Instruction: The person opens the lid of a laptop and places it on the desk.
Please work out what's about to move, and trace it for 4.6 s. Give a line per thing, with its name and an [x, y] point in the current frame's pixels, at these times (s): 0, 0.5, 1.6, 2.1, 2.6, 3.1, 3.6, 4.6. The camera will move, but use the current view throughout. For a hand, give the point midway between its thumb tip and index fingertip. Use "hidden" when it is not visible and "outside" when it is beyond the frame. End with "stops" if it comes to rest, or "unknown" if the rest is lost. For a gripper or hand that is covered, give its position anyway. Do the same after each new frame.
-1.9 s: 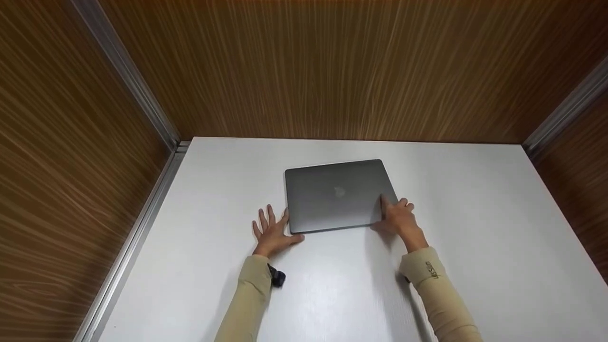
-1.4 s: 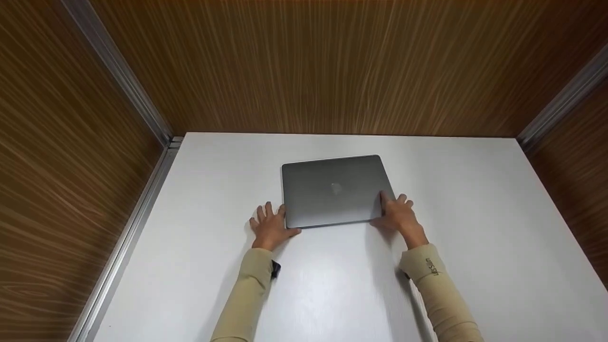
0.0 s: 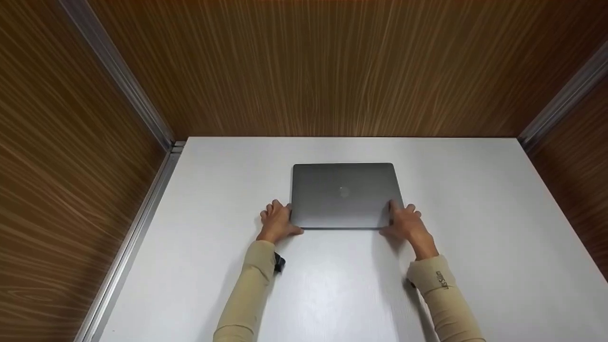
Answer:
left hand: [303, 217] [303, 215] [302, 223] [304, 223] [304, 218] [304, 215] [305, 229] [326, 257]

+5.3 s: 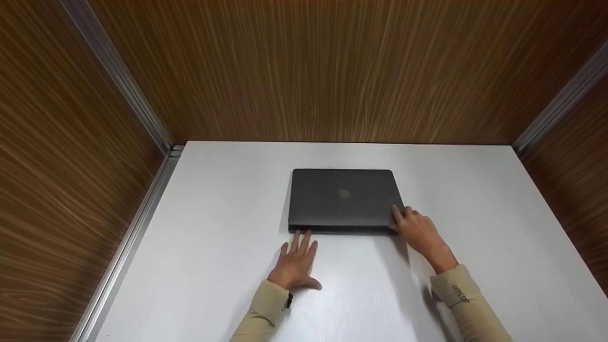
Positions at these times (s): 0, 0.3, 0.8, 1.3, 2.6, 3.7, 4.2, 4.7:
right hand: [398, 213] [398, 213] [399, 208] [402, 204] [408, 195] [413, 187] [413, 182] [414, 177]

